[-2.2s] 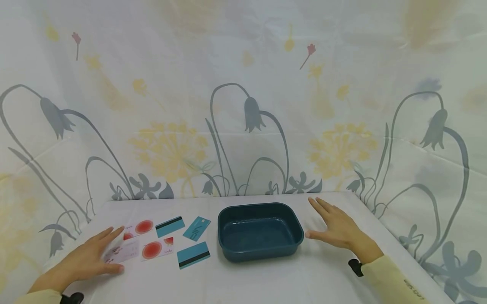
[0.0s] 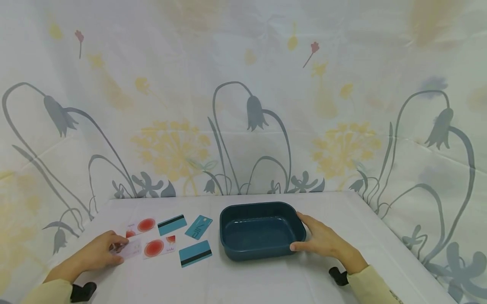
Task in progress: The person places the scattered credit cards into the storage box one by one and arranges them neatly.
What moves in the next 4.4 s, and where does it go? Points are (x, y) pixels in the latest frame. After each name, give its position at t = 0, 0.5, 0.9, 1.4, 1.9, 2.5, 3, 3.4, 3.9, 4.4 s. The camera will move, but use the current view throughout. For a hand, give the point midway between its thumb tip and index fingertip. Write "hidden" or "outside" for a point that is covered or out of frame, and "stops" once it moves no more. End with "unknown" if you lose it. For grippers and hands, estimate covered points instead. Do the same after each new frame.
pale pink card with floral print: (128, 249) (128, 249) (128, 248) (128, 249) (130, 248) (155, 234) (181, 224) (202, 217) (225, 214) (244, 210)
left hand: (130, 250) (130, 250) (130, 250) (130, 250) (132, 249) (160, 235) (186, 224) (207, 217) (228, 214) (246, 209)

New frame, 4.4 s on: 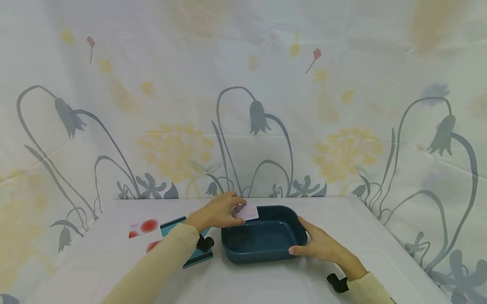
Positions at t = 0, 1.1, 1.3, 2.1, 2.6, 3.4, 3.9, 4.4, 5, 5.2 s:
pale pink card with floral print: (246, 213) (274, 216) (278, 220) (280, 228) (280, 230) (280, 231) (276, 232) stops
left hand: (248, 212) (276, 217) (279, 220) (279, 229) (279, 232) (278, 233) (278, 223) (269, 222) (245, 228) (235, 230)

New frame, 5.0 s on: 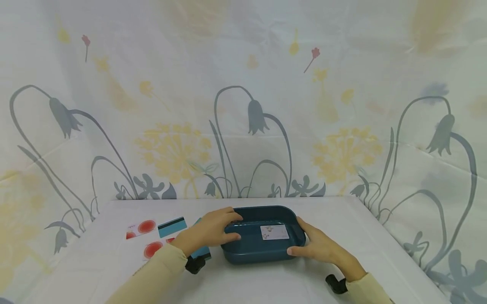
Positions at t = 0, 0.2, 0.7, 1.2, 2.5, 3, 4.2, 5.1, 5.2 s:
left hand: (244, 228) (233, 230) (204, 233) (176, 232) (149, 229) stops

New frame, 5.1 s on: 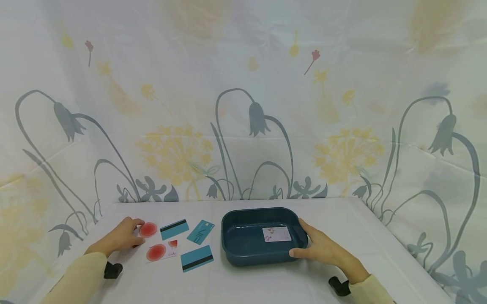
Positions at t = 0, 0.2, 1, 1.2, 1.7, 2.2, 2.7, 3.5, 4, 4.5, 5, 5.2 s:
white card with red circle: (144, 231) (144, 231) (143, 232) (145, 231) (158, 225) (181, 222) (196, 220) (213, 215) (231, 215) (245, 222) (248, 229) (249, 230)
left hand: (148, 232) (149, 233) (148, 234) (149, 233) (163, 228) (185, 224) (200, 220) (216, 216) (233, 215) (247, 223) (251, 230) (251, 231)

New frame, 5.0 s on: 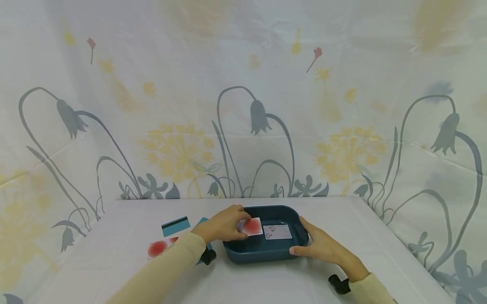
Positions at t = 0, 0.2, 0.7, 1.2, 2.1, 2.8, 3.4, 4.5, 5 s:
left hand: (251, 228) (252, 229) (253, 232) (252, 233) (251, 234) (253, 232) (252, 228) (199, 234) (180, 230)

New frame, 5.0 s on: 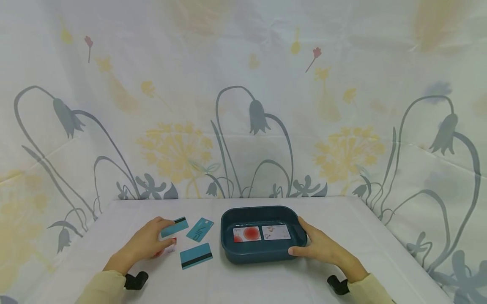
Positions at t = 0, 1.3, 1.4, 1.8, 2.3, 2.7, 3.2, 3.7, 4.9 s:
teal card with black stripe: (174, 227) (174, 226) (174, 226) (174, 227) (174, 226) (174, 225) (173, 225) (172, 226) (190, 223)
left hand: (178, 231) (173, 227) (173, 227) (173, 228) (172, 227) (172, 227) (171, 225) (169, 224) (188, 220)

